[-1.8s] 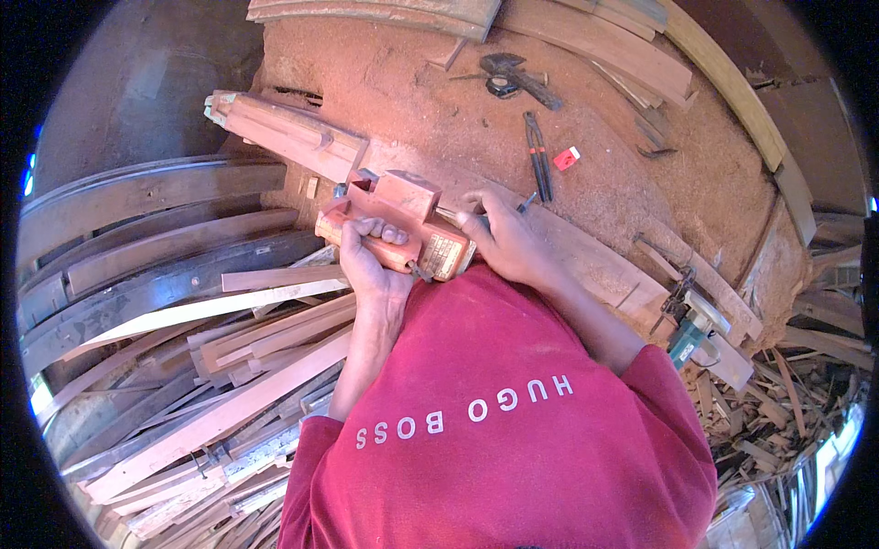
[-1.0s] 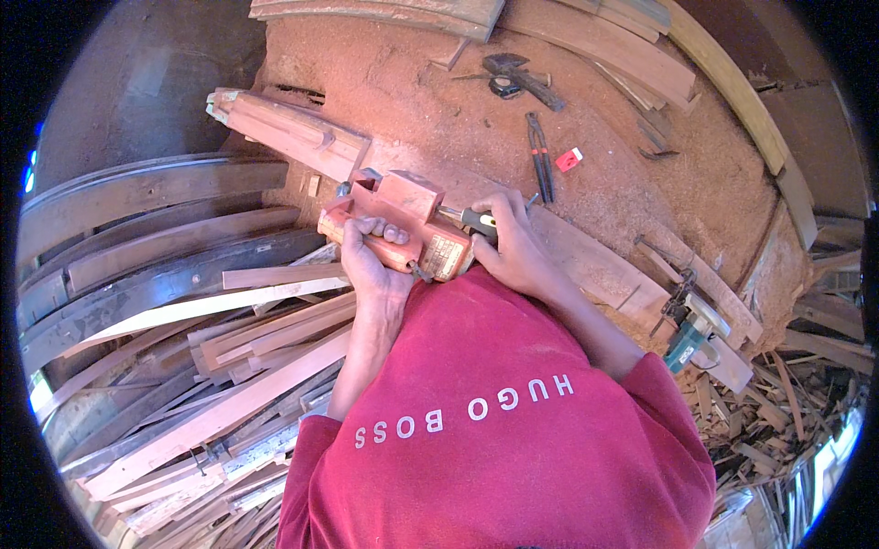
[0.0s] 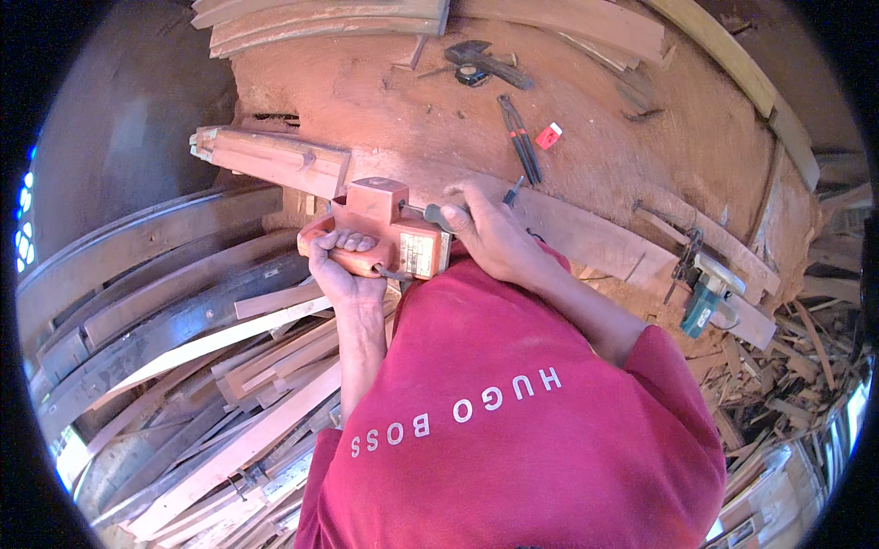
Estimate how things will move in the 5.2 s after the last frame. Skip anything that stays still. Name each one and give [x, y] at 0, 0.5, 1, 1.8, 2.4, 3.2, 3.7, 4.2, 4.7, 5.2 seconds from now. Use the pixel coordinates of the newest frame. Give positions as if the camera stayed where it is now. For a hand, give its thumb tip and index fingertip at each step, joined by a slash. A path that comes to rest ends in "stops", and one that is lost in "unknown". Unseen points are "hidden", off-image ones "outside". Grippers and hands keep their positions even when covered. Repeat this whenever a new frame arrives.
black and yellow screwdriver: [435, 214] [426, 213] [425, 216] [427, 209] [417, 213] [423, 209] stops
left hand: [330, 230]/[332, 244] [321, 237]/[321, 240] [317, 240]/[317, 244] [312, 236]/[311, 248] [312, 236]/[311, 245] [320, 235]/[320, 242] [323, 237]/[325, 246] [321, 238]/[324, 247] [326, 234]/[326, 243] [326, 233]/[327, 241]
right hand: [445, 217]/[453, 190] [424, 234]/[451, 199] [429, 247]/[427, 205] [442, 231]/[452, 202] [431, 212]/[452, 224] [434, 221]/[454, 211] [430, 235]/[446, 209] [424, 229]/[444, 211] stops

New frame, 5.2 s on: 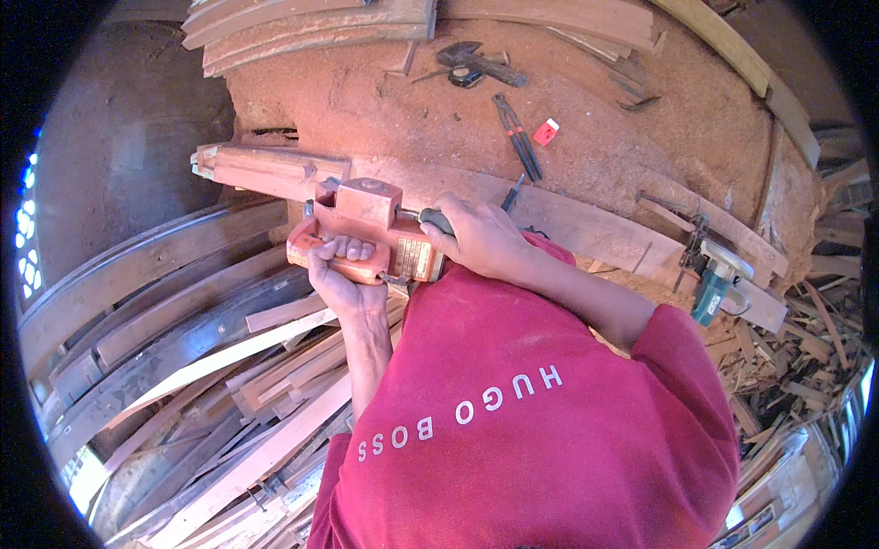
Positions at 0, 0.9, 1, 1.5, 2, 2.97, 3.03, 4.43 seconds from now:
orange electric hand planer: [365, 235] [356, 229] [353, 229] [347, 209] [371, 214] [395, 219] stops
black and yellow screwdriver: [430, 217] [427, 216] [429, 217] [443, 189] [434, 215] [449, 225] stops
left hand: [330, 243]/[332, 252] [328, 242]/[328, 248] [332, 242]/[329, 242] [357, 291]/[354, 284] [372, 308]/[369, 299] [392, 307]/[386, 302] [394, 308]/[386, 303] [393, 320]/[392, 293]
right hand: [427, 228]/[445, 214] [425, 226]/[438, 214] [430, 227]/[441, 215] [455, 203]/[445, 179] [455, 224]/[433, 203] [458, 236]/[462, 213] stops

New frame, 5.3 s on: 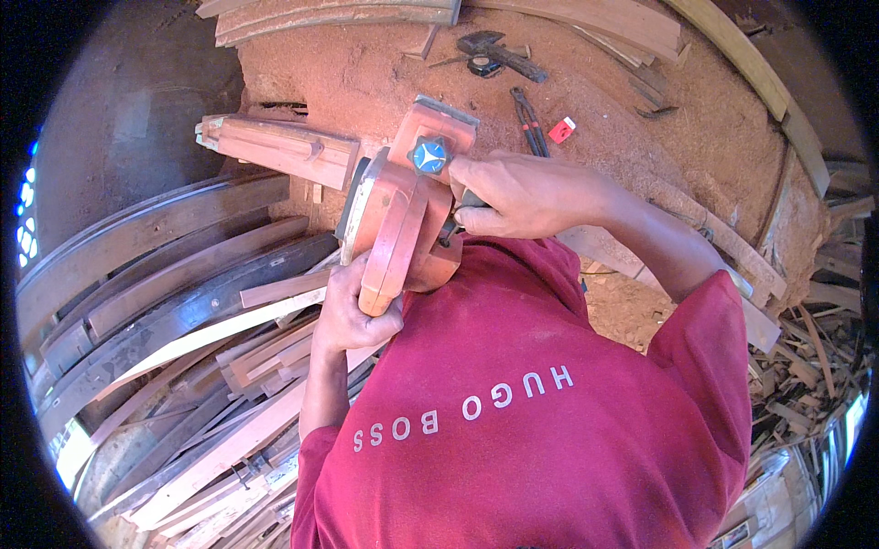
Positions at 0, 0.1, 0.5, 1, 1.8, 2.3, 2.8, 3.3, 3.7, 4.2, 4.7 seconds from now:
orange electric hand planer: [407, 203] [407, 202] [407, 202] [354, 207] [390, 208] [392, 205] [392, 206] [395, 205] [397, 206] [381, 198] [334, 221]
black and yellow screwdriver: [463, 207] [463, 207] [464, 205] [563, 165] [442, 192] [454, 191] [453, 188] [454, 187] [457, 187] [473, 154] [577, 215]
left hand: [393, 303]/[395, 280] [394, 302]/[395, 279] [394, 296]/[393, 280] [344, 242]/[341, 225] [380, 300]/[380, 295] [382, 294]/[383, 290] [384, 294]/[381, 292] [385, 293]/[383, 289] [386, 291]/[385, 289] [373, 281]/[373, 270] [291, 228]/[295, 221]
right hand: [469, 218]/[474, 190] [469, 217]/[474, 189] [463, 217]/[475, 195] [556, 174]/[561, 161] [451, 215]/[435, 175] [454, 213]/[459, 186] [453, 211]/[460, 182] [453, 209]/[461, 183] [451, 210]/[466, 188] [474, 166]/[486, 146] [576, 222]/[589, 207]

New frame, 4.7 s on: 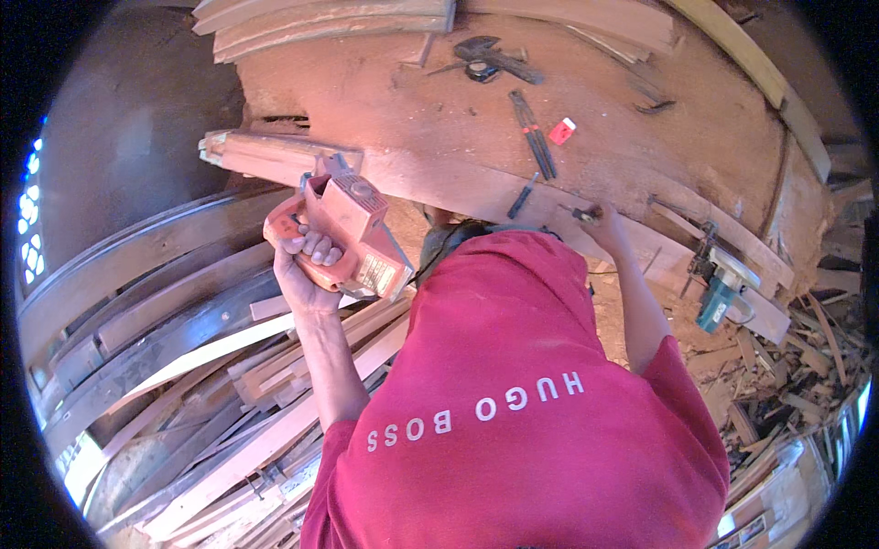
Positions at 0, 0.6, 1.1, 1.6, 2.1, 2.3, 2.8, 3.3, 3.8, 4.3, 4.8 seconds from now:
orange electric hand planer: [341, 231] [339, 223] [370, 197] [408, 179] [418, 198] [425, 184] [436, 239] [436, 239] [436, 239] [436, 239] hidden
left hand: [299, 239]/[302, 232] [289, 263]/[293, 248] [341, 191]/[351, 191] [394, 157]/[405, 161] [435, 177]/[430, 155] [442, 149]/[450, 142] [484, 193]/[488, 182] [559, 364]/[559, 348] [551, 374]/[546, 361] [497, 301]/[512, 289] [567, 321]/[579, 307]
right hand: [581, 222]/[593, 207] [587, 224]/[597, 206] [588, 223]/[603, 203] [588, 295]/[597, 300] [465, 355]/[464, 359] [420, 365]/[425, 365] [393, 376]/[398, 372] [463, 485]/[465, 480] [384, 381]/[384, 378] [499, 425]/[502, 421] [536, 436]/[535, 435]

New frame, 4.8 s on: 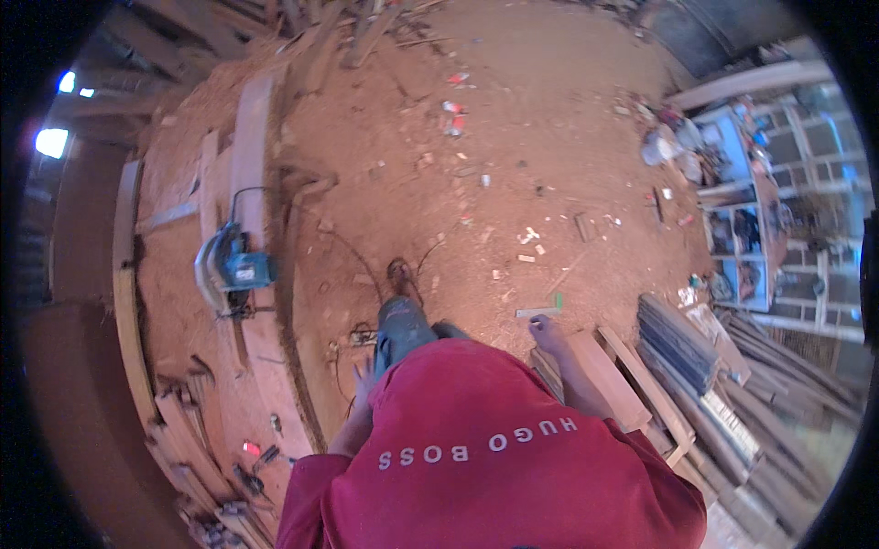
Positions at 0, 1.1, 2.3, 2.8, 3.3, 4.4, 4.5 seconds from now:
flat wooden slat: hidden [519, 79] [519, 79] [517, 92] [508, 49] outside outside
left hand: [374, 374]/[359, 366] [363, 184]/[362, 194] [436, 80]/[423, 82] [462, 94]/[451, 94] [470, 100]/[460, 100] outside outside
right hand: [527, 323]/[530, 319] [517, 117]/[518, 120] [511, 106]/[511, 108] [507, 117]/[512, 122] [519, 84]/[517, 84] outside outside

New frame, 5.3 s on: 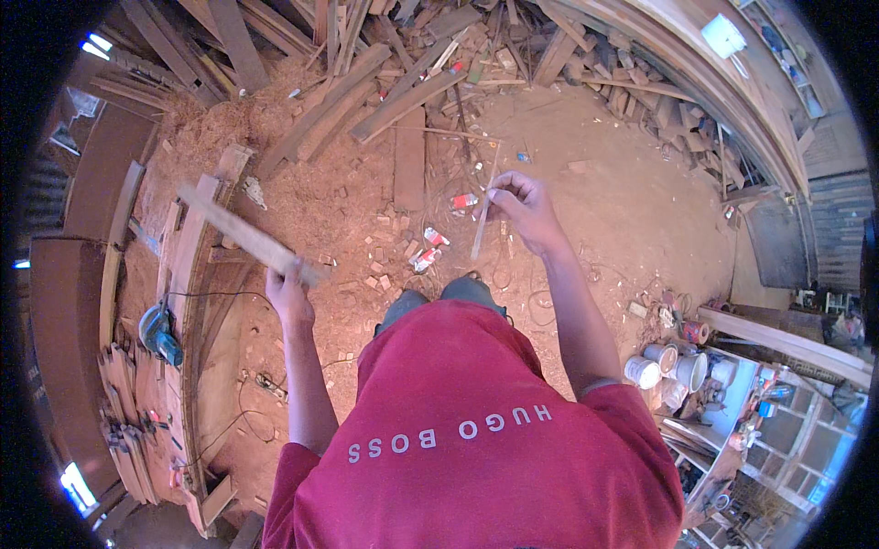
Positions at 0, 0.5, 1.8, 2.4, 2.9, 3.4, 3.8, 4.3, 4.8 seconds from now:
flat wooden slat: [249, 236] [315, 144] hidden hidden hidden hidden hidden hidden hidden
thin wood splinter: [486, 203] [438, 241] [250, 286] [197, 427] [183, 475] [165, 485] [146, 477] [150, 481] [154, 475]
left hand: [296, 260]/[292, 260] [327, 176]/[327, 164] [236, 300]/[237, 297] [204, 441]/[202, 444] [192, 484]/[187, 486] [169, 494]/[169, 494] [147, 486]/[147, 483] [146, 483]/[146, 481] [161, 481]/[163, 478]
right hand: [492, 192]/[489, 193] [441, 244]/[438, 244] [273, 284]/[268, 274] [199, 413]/[194, 412] [180, 465]/[176, 466] [162, 477]/[160, 477] [146, 469]/[146, 468] stops

